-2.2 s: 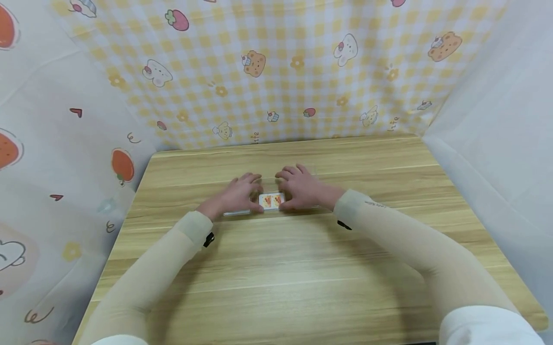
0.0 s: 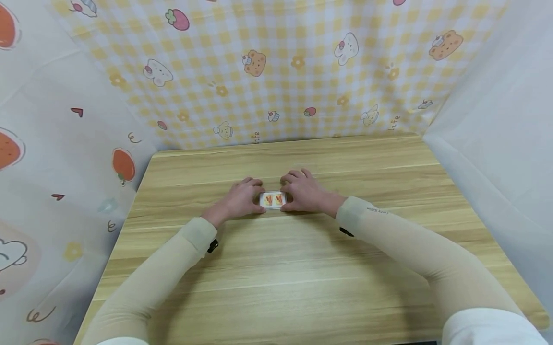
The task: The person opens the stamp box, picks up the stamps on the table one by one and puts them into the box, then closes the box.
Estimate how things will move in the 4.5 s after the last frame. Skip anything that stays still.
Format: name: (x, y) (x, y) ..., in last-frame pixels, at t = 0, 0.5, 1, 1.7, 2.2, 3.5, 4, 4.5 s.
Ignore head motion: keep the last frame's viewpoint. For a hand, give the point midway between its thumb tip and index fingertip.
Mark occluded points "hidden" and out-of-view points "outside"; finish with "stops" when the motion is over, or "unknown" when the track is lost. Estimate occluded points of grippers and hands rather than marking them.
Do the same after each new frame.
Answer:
clear plastic box lid: hidden hidden hidden (306, 172) (305, 172) (303, 184) (306, 194) (307, 197)
left hand: (262, 201) (267, 193) (288, 199) (296, 201) (296, 200) (292, 185) (299, 197) (299, 199)
right hand: (278, 202) (281, 194) (298, 180) (305, 170) (303, 175) (307, 187) (309, 195) (308, 199)

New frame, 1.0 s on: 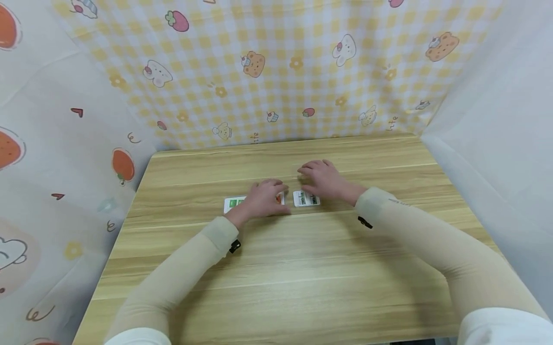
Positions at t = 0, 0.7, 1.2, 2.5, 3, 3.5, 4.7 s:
clear plastic box lid: hidden (304, 172) (303, 172) (301, 184) (305, 194) (306, 197) (305, 198)
left hand: (287, 199) (295, 200) (294, 200) (291, 185) (298, 196) stops
right hand: (297, 180) (304, 170) (302, 175) (305, 187) (307, 195) (306, 199) (306, 202)

